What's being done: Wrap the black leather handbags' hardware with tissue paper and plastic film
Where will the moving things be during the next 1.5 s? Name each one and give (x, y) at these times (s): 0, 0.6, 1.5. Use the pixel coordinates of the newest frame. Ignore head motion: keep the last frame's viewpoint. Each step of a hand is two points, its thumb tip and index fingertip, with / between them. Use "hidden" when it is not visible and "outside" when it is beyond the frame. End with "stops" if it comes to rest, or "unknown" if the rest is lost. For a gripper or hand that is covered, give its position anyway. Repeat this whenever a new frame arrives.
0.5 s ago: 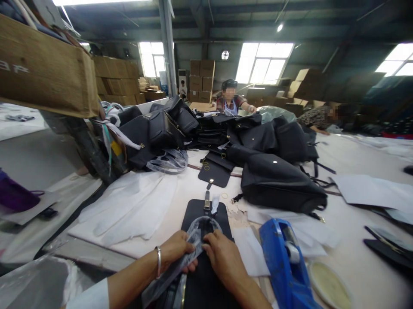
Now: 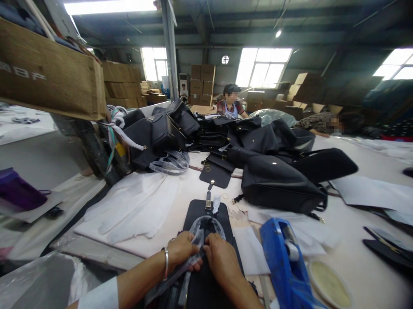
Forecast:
right hand: (209, 248)/(206, 247) (210, 249)/(208, 252) (220, 239)/(219, 241)

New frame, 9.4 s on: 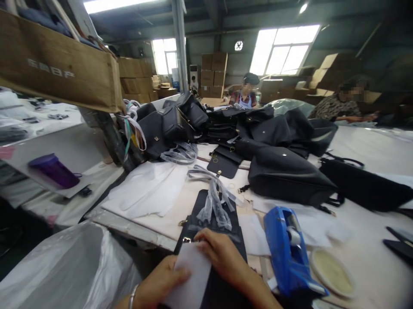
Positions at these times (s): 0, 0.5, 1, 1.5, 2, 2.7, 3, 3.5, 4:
white tissue paper piece: (189, 275) (160, 271) (152, 262) (170, 255) (169, 259) (178, 258) (180, 259) (183, 261) (181, 254)
left hand: (189, 265)/(196, 270) (164, 262)/(170, 262) unknown
right hand: (205, 243)/(199, 244) (172, 264)/(179, 272) (163, 271)/(165, 266) (180, 258)/(176, 259) (182, 252)/(181, 252) (184, 251)/(186, 244) (186, 247)/(189, 251) (188, 257)/(186, 260) (185, 247)/(191, 257)

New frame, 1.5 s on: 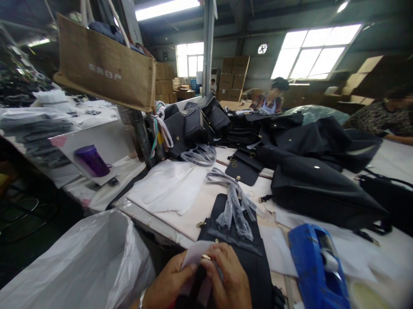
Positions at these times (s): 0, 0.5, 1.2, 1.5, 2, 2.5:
white tissue paper piece: (197, 256) (196, 261) (204, 261) (206, 262) (209, 265) (206, 257)
left hand: (202, 265)/(211, 252) (200, 268)/(212, 253) (206, 273)/(217, 259) (211, 263)/(218, 261) (216, 265)/(221, 275) (213, 262)/(214, 259)
right hand: (208, 262)/(203, 262) (209, 255)/(207, 255) (210, 255)/(211, 247) (213, 251)/(214, 256) (216, 262)/(212, 265) (211, 250)/(216, 263)

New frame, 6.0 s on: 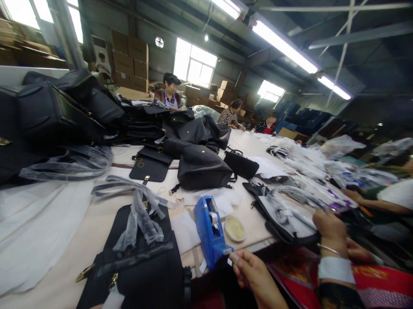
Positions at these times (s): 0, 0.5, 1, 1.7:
right hand: (232, 254)/(234, 266) (231, 255)/(234, 268) outside outside

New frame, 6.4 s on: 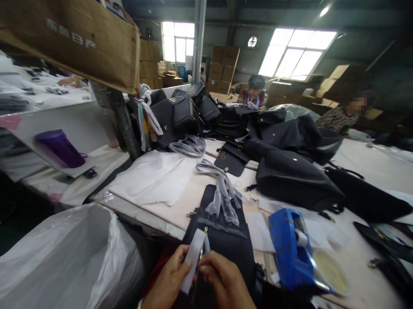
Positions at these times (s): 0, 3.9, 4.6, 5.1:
white tissue paper piece: (192, 259) (194, 251) stops
white tissue paper piece: (259, 231) (283, 269) (283, 298) (279, 293)
left hand: (194, 258)/(198, 253) (257, 296)/(254, 299) (260, 295)/(257, 296) (258, 295)/(257, 292)
right hand: (206, 268)/(203, 276) (289, 249)/(280, 248) (283, 290)/(273, 273) (282, 306)/(266, 296)

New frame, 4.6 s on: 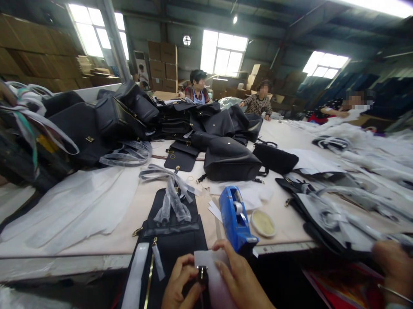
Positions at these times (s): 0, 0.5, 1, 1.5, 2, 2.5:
white tissue paper piece: (214, 276) (209, 273) (207, 270) (208, 271) (208, 266) (206, 265)
right hand: (222, 264)/(214, 253) (221, 279)/(207, 280) (216, 283)/(203, 283) (208, 288)/(209, 288) (216, 270)/(209, 267) (212, 258)/(212, 263)

